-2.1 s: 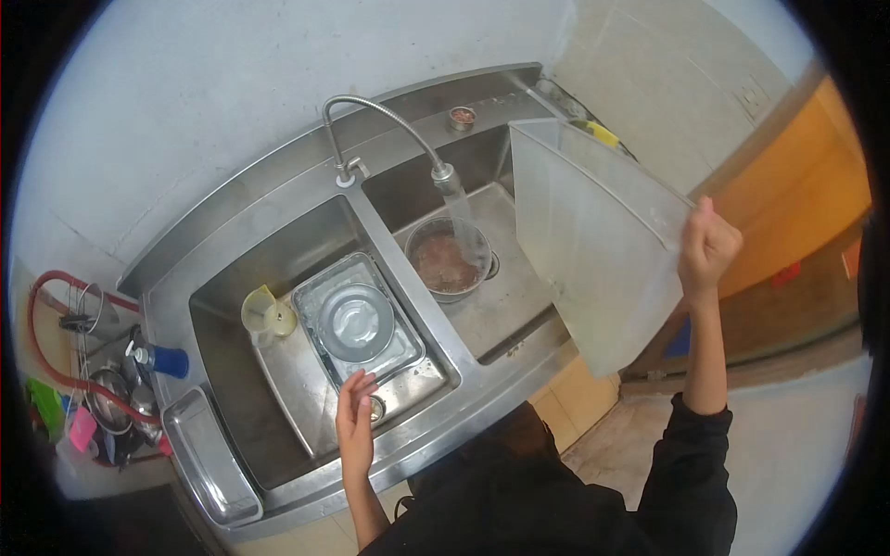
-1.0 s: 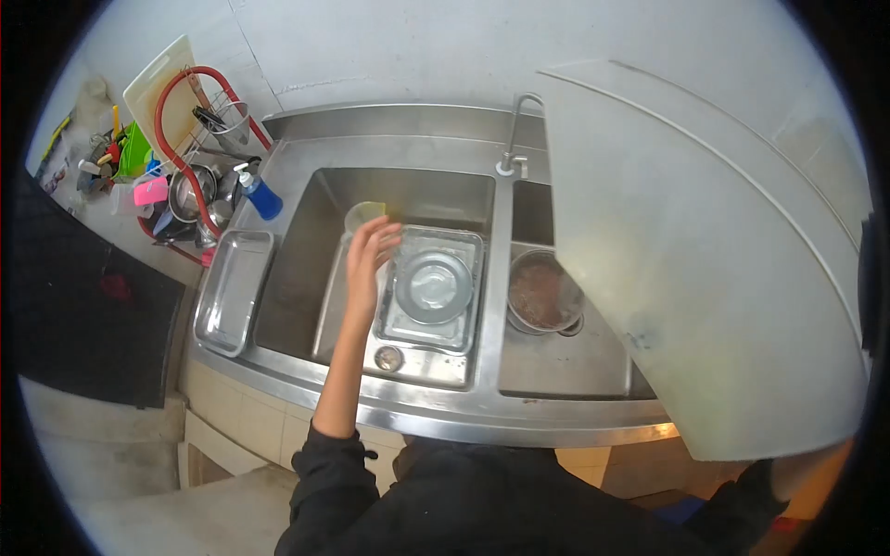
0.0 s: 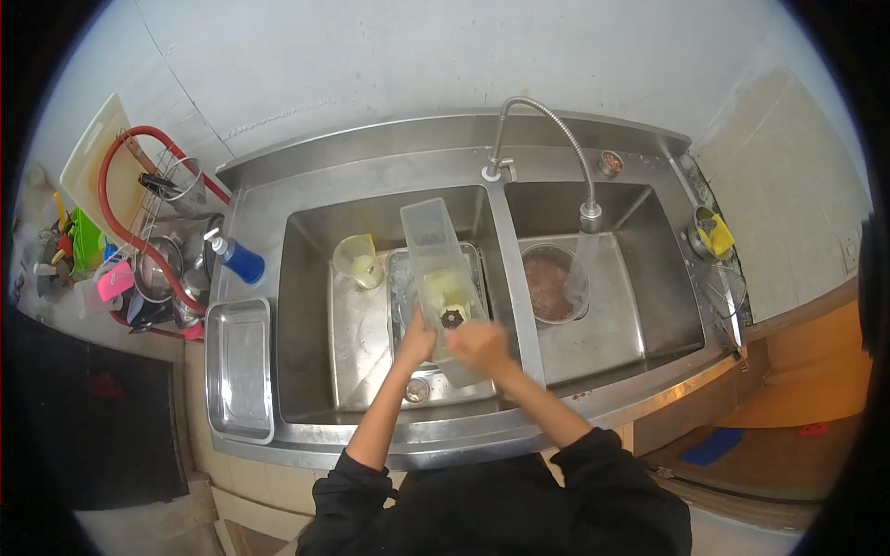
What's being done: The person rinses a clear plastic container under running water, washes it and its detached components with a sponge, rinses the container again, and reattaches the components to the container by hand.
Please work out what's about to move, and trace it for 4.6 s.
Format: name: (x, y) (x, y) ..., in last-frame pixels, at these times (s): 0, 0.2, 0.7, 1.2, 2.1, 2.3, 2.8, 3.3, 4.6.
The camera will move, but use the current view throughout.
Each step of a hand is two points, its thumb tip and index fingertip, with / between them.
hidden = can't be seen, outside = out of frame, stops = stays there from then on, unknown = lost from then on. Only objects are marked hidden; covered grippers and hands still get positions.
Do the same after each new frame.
clear plastic container: (448, 289) (453, 290) (470, 293) (470, 295) (445, 295) (450, 295) (454, 296) (455, 293) (442, 284)
flexible metal faucet with spray head: (590, 215) (594, 213) (485, 243) (457, 233) (452, 231) (446, 228) (451, 228) (464, 233) (469, 233)
left hand: (428, 328)/(422, 296) (440, 348)/(425, 313) (462, 345)/(445, 310) (461, 345)/(443, 310) (430, 348)/(416, 315) (432, 348)/(420, 315) stops
right hand: (451, 333)/(464, 343) (590, 195)/(606, 181) (490, 219)/(499, 217) (450, 236)/(465, 226) (441, 241)/(454, 222) (436, 238)/(448, 216) (441, 238)/(454, 218) (454, 240)/(463, 216) (460, 352)/(458, 351)

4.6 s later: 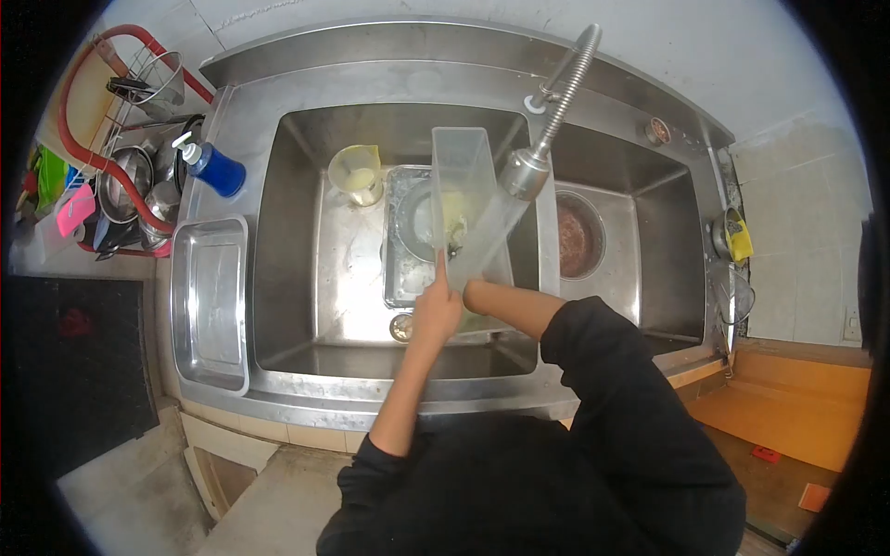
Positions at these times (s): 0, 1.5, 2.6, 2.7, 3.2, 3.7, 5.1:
clear plastic container: (469, 222) (463, 234) (467, 238) (469, 237) (477, 233) (479, 233) (491, 244)
flexible metal faucet with spray head: (524, 172) (524, 172) (521, 169) (526, 171) (544, 175) (557, 183) (546, 183)
left hand: (451, 295)/(439, 252) (442, 297)/(429, 253) (450, 296)/(435, 258) (455, 289)/(437, 257) (463, 274)/(447, 252) (463, 273)/(448, 249) (459, 300)/(453, 257)
right hand: (466, 298)/(464, 295) (532, 203)/(518, 195) (509, 179)/(528, 156) (517, 177)/(533, 158) (539, 180)/(556, 169) (549, 189)/(567, 171) (534, 189)/(553, 164)

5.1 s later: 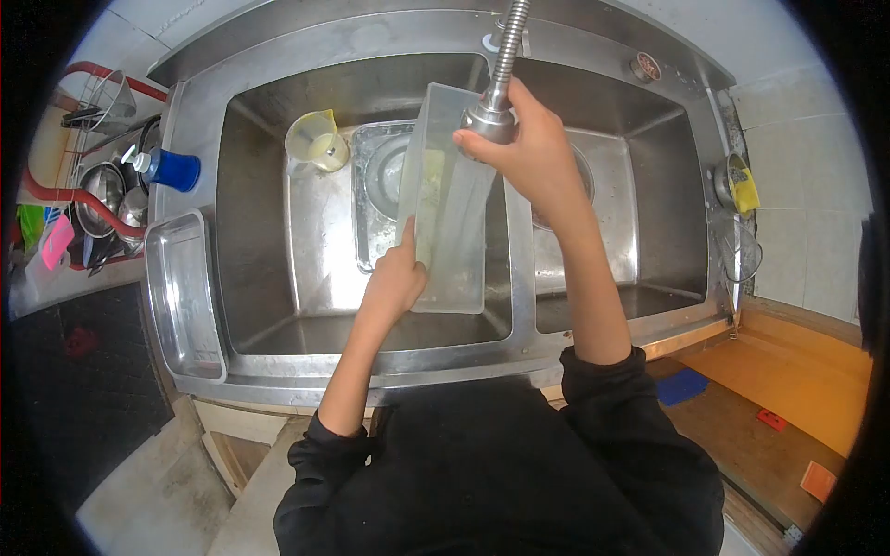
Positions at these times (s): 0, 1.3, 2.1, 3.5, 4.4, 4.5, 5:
clear plastic container: (448, 202) (431, 179) (435, 179) (436, 199) stops
flexible metal faucet with spray head: (488, 128) (463, 126) stops
black star-shaped knob: hidden hidden hidden (444, 225) (197, 308) (206, 316) (200, 321)
flat metal plate with hole: hidden hidden hidden (438, 195) (209, 274) (194, 286) (194, 286)
left hand: (412, 268)/(405, 221) (417, 267)/(388, 221) (421, 279)/(394, 232) (418, 228)/(415, 202) (184, 303)/(203, 294) (171, 309)/(188, 299) (191, 312)/(182, 302)
right hand: (463, 138)/(491, 104) (451, 260)/(452, 255) (456, 260)/(458, 258) (442, 241)/(453, 230) (210, 353)/(190, 338) (206, 360)/(182, 347) (428, 243)/(431, 243)

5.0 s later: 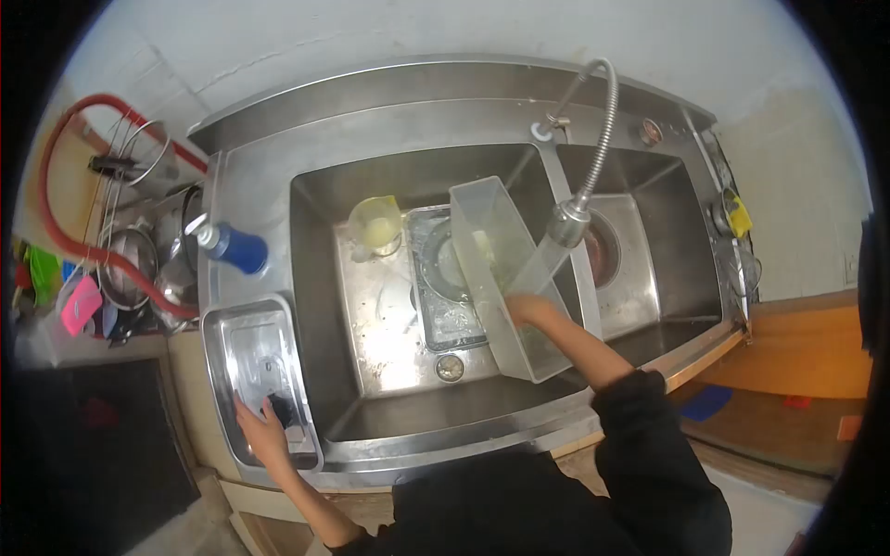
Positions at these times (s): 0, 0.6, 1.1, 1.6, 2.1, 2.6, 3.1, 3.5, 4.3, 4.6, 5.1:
clear plastic container: (508, 278) (508, 278) (507, 292) (497, 299) (496, 303) (509, 298) (513, 308) (513, 308) (518, 299) (506, 282) (507, 326)
small metal shaft: hidden hidden hidden hidden hidden hidden (522, 284) (475, 328) (239, 381) stops
left hand: (274, 402)/(259, 392) (480, 244)/(468, 220) (459, 211)/(472, 197) (429, 233)/(442, 215) (420, 240)/(432, 221) (437, 233)/(444, 207) (475, 299)/(475, 277) (468, 314)/(472, 306) (260, 383)/(230, 385) (414, 388)/(384, 380) (437, 449)/(417, 433)
right hand: (509, 319)/(509, 318) (484, 313)/(486, 306) (499, 343)/(500, 343) (503, 347)/(508, 348) (510, 349)/(517, 346) (515, 341)/(516, 336) (528, 277)/(522, 273) (484, 372)/(479, 339) (608, 368)/(610, 356) (547, 373)/(556, 367) (481, 273)/(492, 269)

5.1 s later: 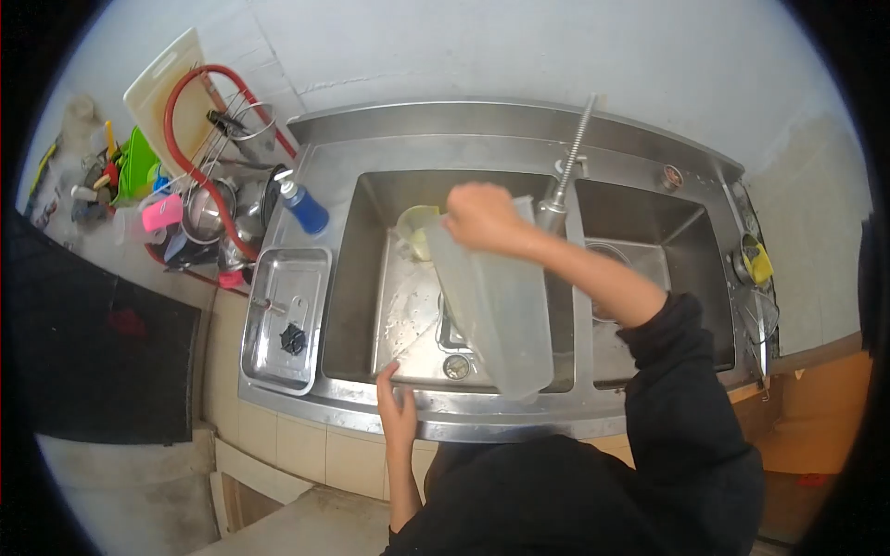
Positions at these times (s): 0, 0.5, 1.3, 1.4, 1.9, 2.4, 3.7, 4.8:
clear plastic container: (494, 299) (465, 312) (497, 321) (484, 336) (645, 250) (714, 294) (723, 276) (525, 363)
yellow sponge: (759, 265) (759, 265) (759, 265) (759, 265) (759, 265) (759, 265) (755, 266) (780, 261)
steel wool scrubber: hidden hidden hidden hidden hidden (751, 254) (751, 254) (777, 242)
left hand: (408, 390)/(395, 368) (387, 345)/(356, 319) (409, 361)/(420, 268) (379, 369)/(383, 280) (503, 335)/(446, 242) (747, 287)/(720, 263) (749, 280)/(747, 277) (548, 350)/(522, 334)
right hand: (456, 217)/(467, 219) (518, 203)/(518, 220) (616, 311)/(595, 320) (620, 311)/(598, 320) unknown

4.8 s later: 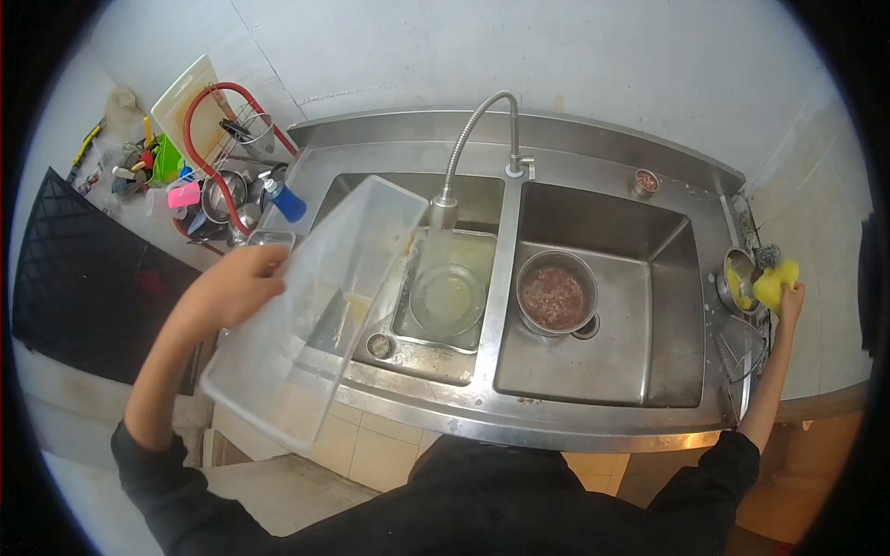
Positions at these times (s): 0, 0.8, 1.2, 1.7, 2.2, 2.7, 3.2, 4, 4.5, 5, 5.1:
clear plastic container: (317, 313) (386, 276) (394, 270) (388, 271) (386, 273) (291, 322) (282, 364) (320, 356) (338, 344) (340, 353) (335, 353)
yellow sponge: (775, 284) (772, 280) (774, 281) (768, 276) (773, 285) (773, 280) (743, 273) (593, 315) (756, 289) (689, 285) (604, 313)
steel wool scrubber: (768, 257) (756, 250) (755, 253) (746, 250) (752, 259) (752, 255) (716, 246) (566, 277) hidden hidden hidden
left hand: (280, 287)/(272, 275) (371, 241)/(370, 247) (371, 244)/(369, 243) (368, 243)/(366, 243) (367, 242)/(367, 243) (260, 297)/(262, 287) (246, 378)/(242, 367) (274, 389)/(268, 358) (283, 377)/(274, 344) (293, 382)/(282, 353) (294, 381)/(284, 352)
right hand: (785, 281)/(790, 281) (783, 272)/(789, 270) (782, 272)/(787, 270) (776, 268)/(781, 265) (781, 276)/(786, 273) (780, 272)/(785, 269) (754, 260)/(759, 253) (604, 316)/(599, 304) (770, 279)/(776, 270) (698, 274)/(701, 269) (613, 301)/(619, 295)

